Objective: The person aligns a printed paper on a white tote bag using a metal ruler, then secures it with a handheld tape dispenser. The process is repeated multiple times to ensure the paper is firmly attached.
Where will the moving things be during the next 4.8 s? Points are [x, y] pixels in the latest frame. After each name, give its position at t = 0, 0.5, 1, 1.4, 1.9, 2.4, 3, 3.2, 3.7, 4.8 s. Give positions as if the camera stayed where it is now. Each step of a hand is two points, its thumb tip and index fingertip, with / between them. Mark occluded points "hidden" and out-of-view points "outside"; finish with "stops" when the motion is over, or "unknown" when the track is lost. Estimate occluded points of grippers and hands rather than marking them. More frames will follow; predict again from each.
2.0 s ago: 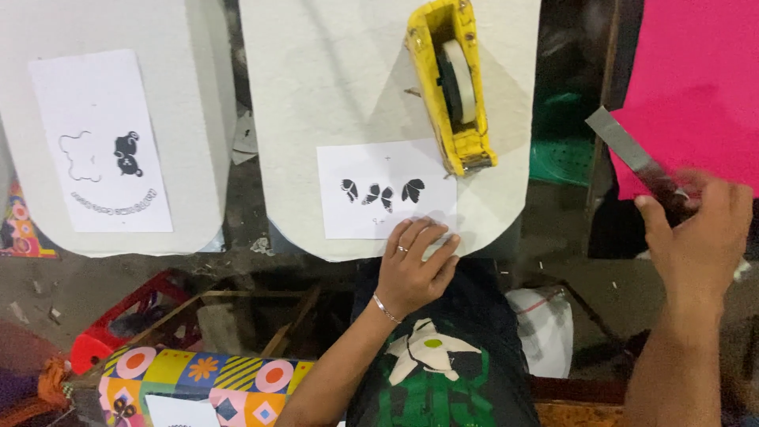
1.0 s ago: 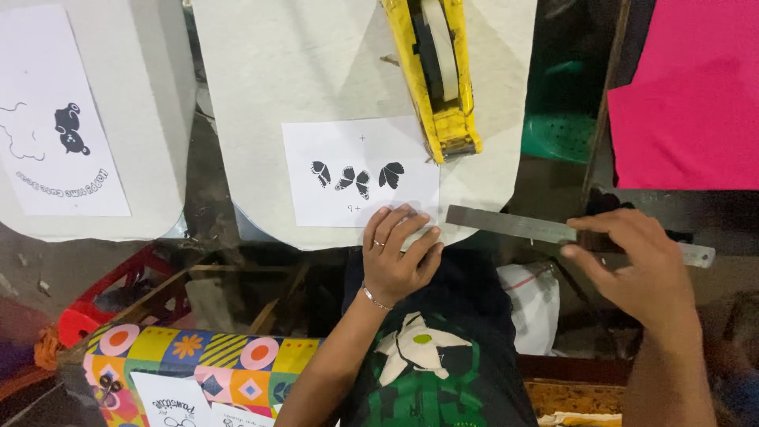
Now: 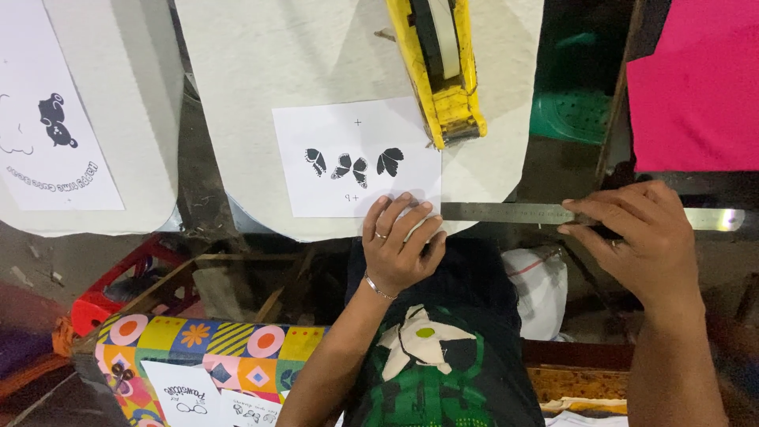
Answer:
metal ruler: [592, 216] [594, 214] [592, 213] [596, 217] [367, 271] [169, 224] [185, 209] stops
left hand: [441, 227]/[439, 219] [443, 228]/[441, 218] [444, 228]/[442, 220] [442, 233]/[438, 221] [349, 281]/[356, 279] [196, 230]/[190, 202] [214, 217]/[207, 192] [215, 217]/[210, 194] [219, 216]/[211, 192] [215, 211]/[215, 192]
right hand: [560, 221]/[568, 207] [560, 217]/[570, 205] [561, 214]/[570, 204] [571, 222]/[581, 208] [376, 292]/[394, 262] [298, 186]/[299, 173] [285, 186]/[299, 172] [283, 188]/[298, 172] stops

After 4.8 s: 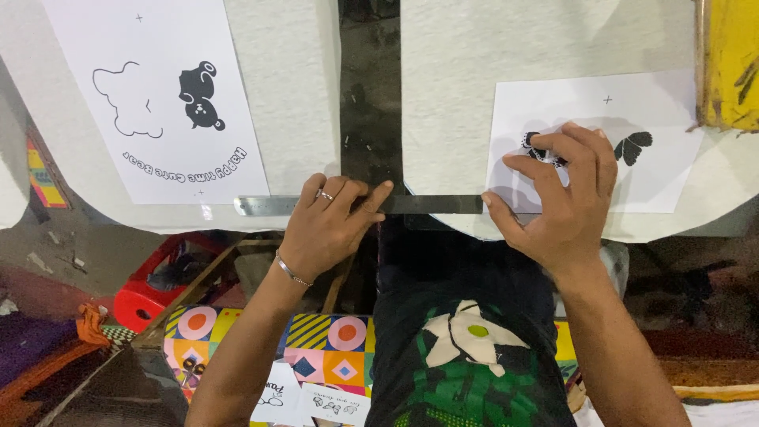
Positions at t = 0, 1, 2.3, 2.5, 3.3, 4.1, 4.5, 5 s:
metal ruler: [358, 205] [358, 205] [281, 186] stops
yellow tape dispenser: [734, 50] [734, 50] [734, 50] outside outside outside outside outside
left hand: [382, 206]/[389, 185] [382, 208]/[387, 185] [354, 193]/[337, 152] [510, 201]/[501, 150] [536, 195]/[534, 141] stops
right hand: [491, 184]/[513, 160] [493, 190]/[510, 165] [744, 131]/outside [722, 109]/outside [736, 98]/outside [725, 96]/outside [715, 97]/outside [691, 159]/outside

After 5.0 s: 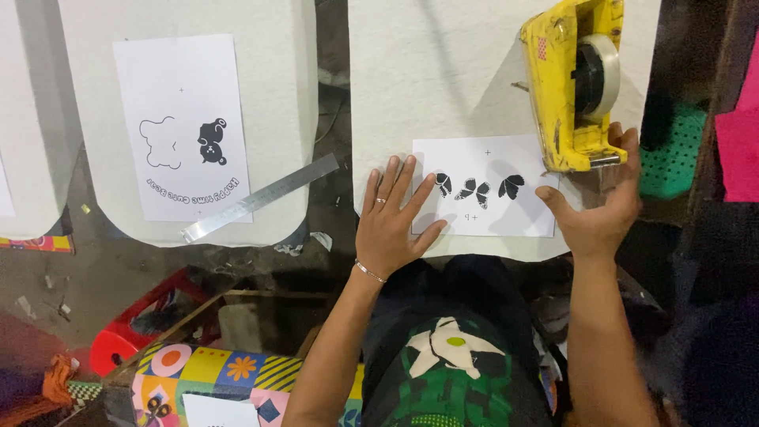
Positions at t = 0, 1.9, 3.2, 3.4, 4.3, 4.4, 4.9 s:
metal ruler: [261, 198] [390, 236] [326, 235] stops
left hand: [447, 218]/[435, 175] [381, 220]/[395, 201] [347, 235]/[349, 216] stops
right hand: [542, 189]/[632, 135] [439, 256]/[428, 266] [420, 217]/[421, 220] [419, 217]/[420, 220] [413, 219]/[418, 218] stops

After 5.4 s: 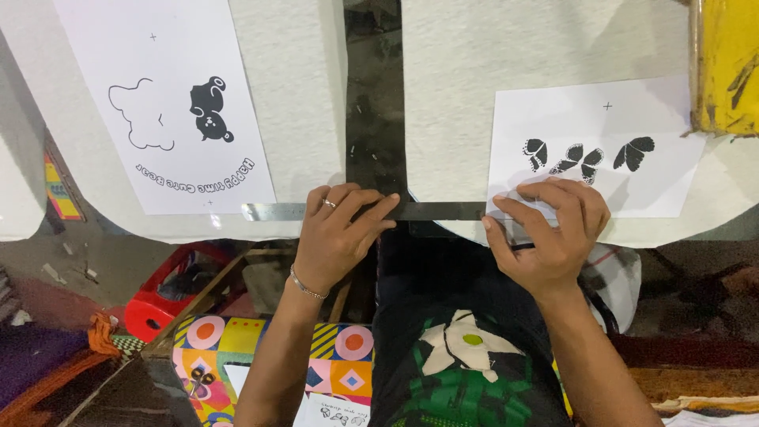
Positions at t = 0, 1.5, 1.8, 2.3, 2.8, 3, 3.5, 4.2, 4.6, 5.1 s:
metal ruler: [364, 211] [362, 229] [615, 385] outside outside outside outside outside outside outside
left hand: [393, 217]/[397, 196] [397, 232]/[395, 209] [592, 374]/[576, 373] [686, 233]/[713, 228] [699, 211]/[705, 202] [695, 209]/[703, 202] [701, 208]/[708, 201] [692, 212]/[705, 203] [709, 210]/[704, 205] [697, 223]/[697, 203]
right hand: [488, 205]/[497, 202] [513, 255]/[528, 225] [622, 387]/[572, 320] outside outside outside outside stops

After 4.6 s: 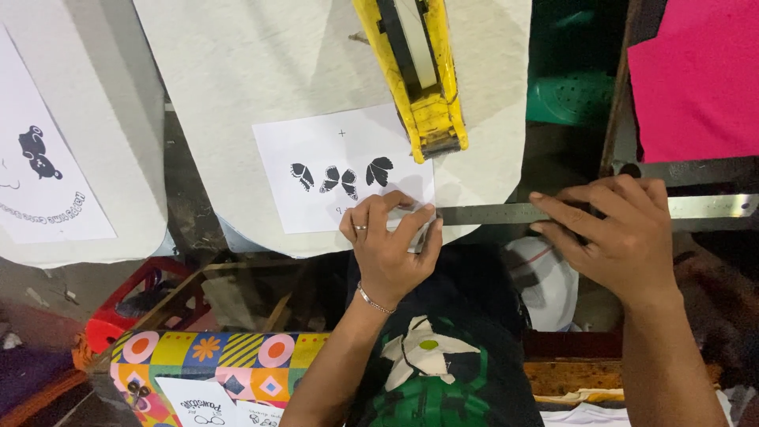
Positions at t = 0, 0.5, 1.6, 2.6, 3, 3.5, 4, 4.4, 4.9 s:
metal ruler: [596, 211] [594, 210] [595, 209] [605, 185] [605, 185] [605, 185] [605, 185] [605, 185] [646, 186]
yellow tape dispenser: [412, 57] [412, 57] [412, 57] [408, 32] [417, 31] [416, 31] [413, 33] [408, 45] [408, 45]
left hand: [438, 215]/[432, 211] [431, 227]/[429, 210] [437, 220]/[430, 211] [361, 209]/[327, 158] [362, 204]/[326, 158] [362, 205]/[326, 158] [363, 204]/[325, 159] [361, 207]/[327, 160] [363, 209]/[333, 162]
right hand: [533, 211]/[533, 202] [535, 209]/[535, 200] [538, 209]/[541, 197] [396, 129]/[469, 66] [402, 124]/[461, 76] [403, 125]/[464, 79] [401, 126]/[461, 76] [512, 179]/[561, 125] [624, 172]/[655, 163]

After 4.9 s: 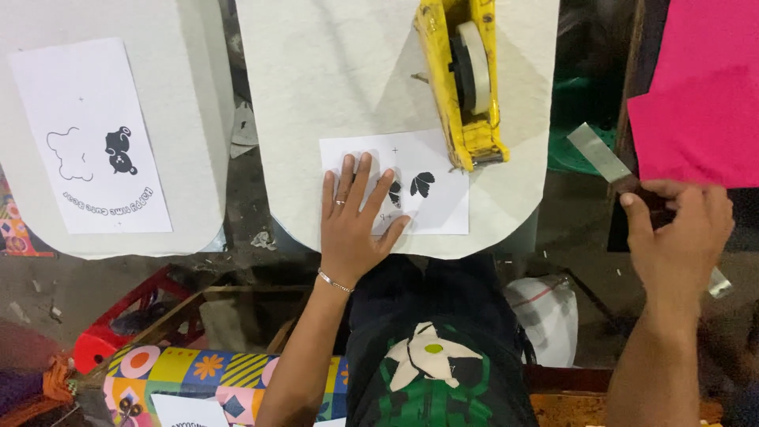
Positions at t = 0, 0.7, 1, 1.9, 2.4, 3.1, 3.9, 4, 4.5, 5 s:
metal ruler: [649, 209] [603, 229] [605, 220] [607, 221] [607, 220] [602, 220] [364, 316] [288, 318] [210, 227] [224, 220]
left hand: [410, 213]/[392, 170] [467, 220]/[465, 208] [467, 222]/[466, 208] [465, 225]/[466, 208] [473, 222]/[467, 208] [471, 221]/[464, 209] [338, 311]/[360, 301] [283, 309]/[292, 307] [261, 236]/[249, 210] [271, 232]/[264, 209]
right hand: [629, 199]/[654, 192] [553, 238]/[557, 224] [551, 231]/[550, 220] [549, 229]/[553, 218] [548, 227]/[551, 217] [548, 230]/[554, 215] [367, 315]/[376, 301] [315, 328]/[318, 316] [347, 202]/[356, 194] [328, 209]/[336, 200]

